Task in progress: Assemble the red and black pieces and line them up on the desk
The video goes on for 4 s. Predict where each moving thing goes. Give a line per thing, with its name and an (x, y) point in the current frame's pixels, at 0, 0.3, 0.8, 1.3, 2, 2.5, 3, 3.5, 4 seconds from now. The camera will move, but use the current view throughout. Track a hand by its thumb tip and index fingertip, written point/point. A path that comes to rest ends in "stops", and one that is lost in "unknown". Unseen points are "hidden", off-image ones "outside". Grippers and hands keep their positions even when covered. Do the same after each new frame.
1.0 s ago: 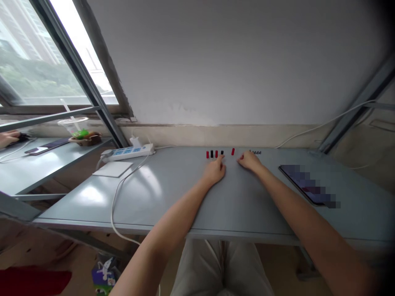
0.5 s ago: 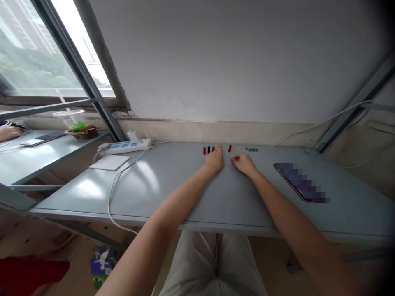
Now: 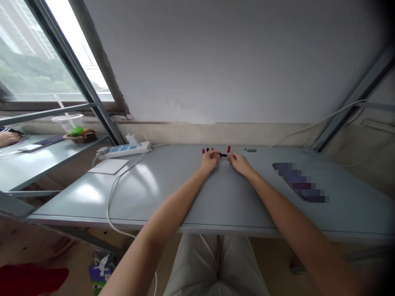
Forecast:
pen barrel with black grip: (223, 155) (221, 155) (220, 158) (221, 159) (223, 161) (232, 152) (229, 151) stops
left hand: (218, 155)/(221, 153) (217, 157)/(219, 153) (216, 157)/(218, 155) (217, 159)/(218, 157) (223, 162)/(223, 158) (220, 162)/(223, 161) stops
right hand: (228, 154)/(228, 160) (226, 155)/(226, 159) (226, 161)/(224, 160) (229, 161)/(228, 160) (224, 165)/(223, 165) (231, 155)/(232, 156) (229, 155)/(230, 156) (230, 156)/(231, 156) (233, 156)/(233, 157)

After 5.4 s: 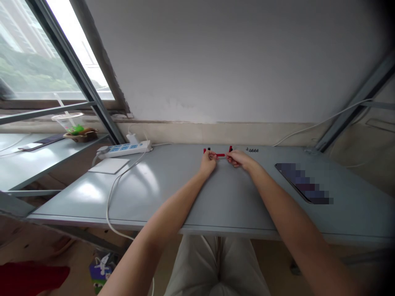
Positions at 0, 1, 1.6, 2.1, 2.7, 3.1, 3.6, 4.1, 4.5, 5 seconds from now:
pen barrel with red grip: (221, 155) (221, 158) (224, 158) (228, 154) (229, 154) stops
pen barrel with black grip: (209, 149) (209, 149) (209, 149) (209, 149) (209, 149) (209, 149) (214, 153) (219, 156) (225, 155) (224, 154)
left hand: (215, 156)/(216, 155) (220, 158)/(221, 156) (224, 161)/(225, 159) (229, 157)/(228, 157) (231, 157)/(229, 157) (226, 160)/(225, 154) (212, 161)/(208, 146) (215, 156)/(216, 153) (220, 155)/(221, 152) (219, 155)/(220, 152)
right hand: (225, 154)/(227, 158) (230, 162)/(229, 161) (236, 158)/(236, 158) (234, 158)/(236, 158) (234, 157)/(235, 157) (234, 158)/(235, 158) (234, 158)/(235, 158) (231, 157)/(233, 162) (226, 152)/(227, 160) (226, 152)/(227, 156)

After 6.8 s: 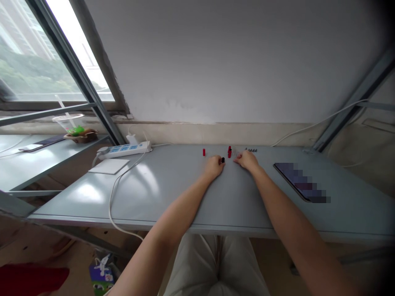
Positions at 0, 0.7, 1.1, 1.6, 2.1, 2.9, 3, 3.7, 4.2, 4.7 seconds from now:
pen barrel with red grip: (204, 152) (204, 152) (204, 152) (206, 154) (208, 156) (217, 154) (217, 154) (220, 159) (223, 158) (228, 156)
left hand: (224, 164)/(222, 164) (230, 160)/(228, 161) (231, 161)/(227, 159) (209, 158)/(207, 144) (205, 158)/(207, 158) (214, 156)/(216, 155) (214, 156)/(216, 155) (218, 156)/(218, 158) (221, 158)/(222, 158) (229, 159)/(231, 160)
right hand: (235, 161)/(237, 162) (233, 160)/(237, 162) (234, 161)/(237, 161) (234, 160)/(237, 162) (233, 162)/(236, 161) (223, 155)/(224, 157) (223, 154)/(223, 156) (225, 164)/(226, 163) (239, 163)/(239, 163) (237, 164)/(238, 164)

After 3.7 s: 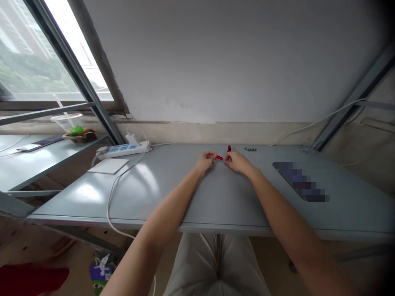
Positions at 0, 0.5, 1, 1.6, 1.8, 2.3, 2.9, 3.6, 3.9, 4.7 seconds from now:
pen barrel with red grip: (220, 158) (223, 158) (228, 155) (229, 157) (229, 158) (227, 160) (225, 157) (226, 158) (226, 159) (217, 154)
left hand: (217, 155)/(218, 157) (221, 157)/(221, 157) (229, 159)/(231, 159) (232, 163)/(229, 163) (231, 164)/(230, 157) (225, 160)/(226, 161) (222, 158)/(220, 158) (223, 158)/(221, 158) (224, 158)/(222, 160) (220, 156)/(220, 159)
right hand: (225, 163)/(225, 162) (239, 162)/(238, 162) (236, 163)/(238, 163) (236, 163)/(238, 163) (236, 163)/(238, 163) (236, 163)/(238, 162) (239, 164)/(237, 163) (240, 162)/(237, 161) (239, 162)/(235, 160) (225, 160)/(224, 157)

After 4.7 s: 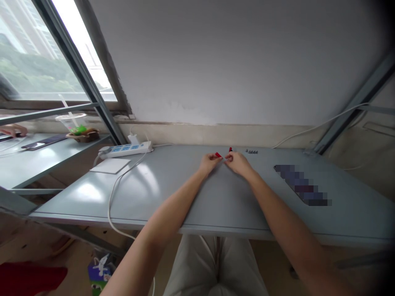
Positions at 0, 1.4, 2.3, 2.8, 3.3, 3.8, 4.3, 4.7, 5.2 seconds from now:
pen barrel with red grip: (218, 155) (203, 153) stops
left hand: (222, 158)/(221, 161) (227, 165)/(227, 156) (222, 160)/(221, 160) stops
right hand: (226, 162)/(225, 159) (237, 163)/(240, 162) (235, 163)/(238, 162) (235, 163)/(238, 162) (236, 162)/(238, 161) (240, 162)/(238, 161) (240, 162)/(237, 161) (236, 162)/(234, 160) (230, 163)/(228, 161)

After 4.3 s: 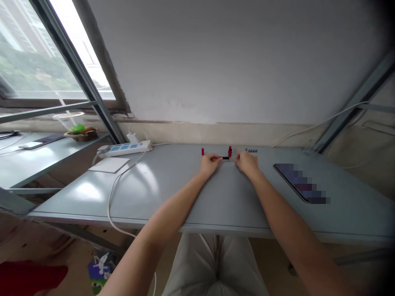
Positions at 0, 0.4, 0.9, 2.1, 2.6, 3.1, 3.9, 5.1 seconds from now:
pen barrel with black grip: (226, 158) (226, 159) (225, 160) (210, 152) stops
left hand: (222, 159)/(221, 159) (223, 160)/(221, 160) (223, 160)/(221, 160) (207, 157)/(205, 158) (206, 160)/(203, 156) (229, 165)/(231, 154) (222, 158)/(222, 157) (219, 157)/(219, 158)
right hand: (239, 161)/(237, 160) (235, 160)/(233, 159) (229, 162)/(228, 159) (209, 157)/(210, 157) (211, 158)/(213, 155) (237, 163)/(236, 160) (233, 163)/(231, 158) (236, 152)/(235, 154)

